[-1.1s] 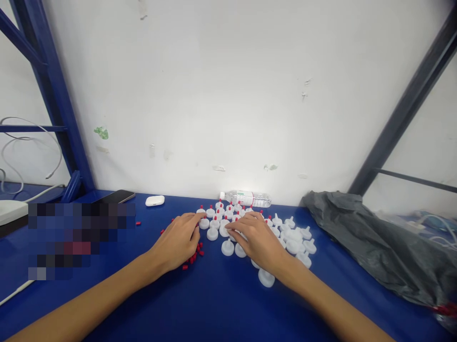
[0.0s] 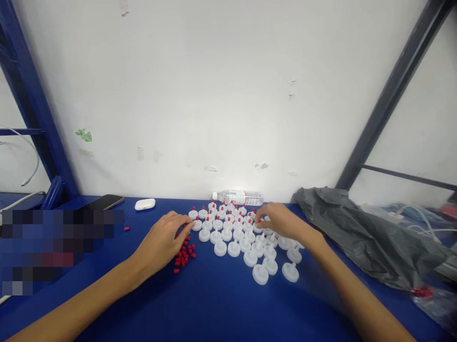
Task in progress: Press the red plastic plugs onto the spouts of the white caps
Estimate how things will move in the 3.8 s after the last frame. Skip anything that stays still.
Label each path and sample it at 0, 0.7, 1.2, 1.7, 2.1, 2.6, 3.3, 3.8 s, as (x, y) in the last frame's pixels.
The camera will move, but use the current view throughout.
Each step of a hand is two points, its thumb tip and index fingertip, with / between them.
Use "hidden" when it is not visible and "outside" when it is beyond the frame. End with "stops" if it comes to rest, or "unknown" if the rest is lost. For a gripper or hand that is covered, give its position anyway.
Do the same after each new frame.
white spouted cap: (258, 227) (220, 249) (252, 208) hidden hidden hidden hidden hidden
white spouted cap: hidden hidden hidden hidden (258, 207) (219, 249) (264, 216) hidden
left hand: (193, 223)/(194, 229) (211, 253)/(213, 250) (181, 214)/(171, 232) (190, 231)/(191, 233) (190, 226)/(192, 231) (209, 254)/(204, 266) (188, 227)/(186, 233) (184, 233)/(186, 239)
right hand: (259, 223)/(259, 225) (211, 274)/(215, 240) (247, 210)/(247, 208) (256, 213)/(259, 215) (260, 206)/(258, 207) (211, 260)/(210, 245) (262, 211)/(264, 213) (252, 212)/(249, 216)

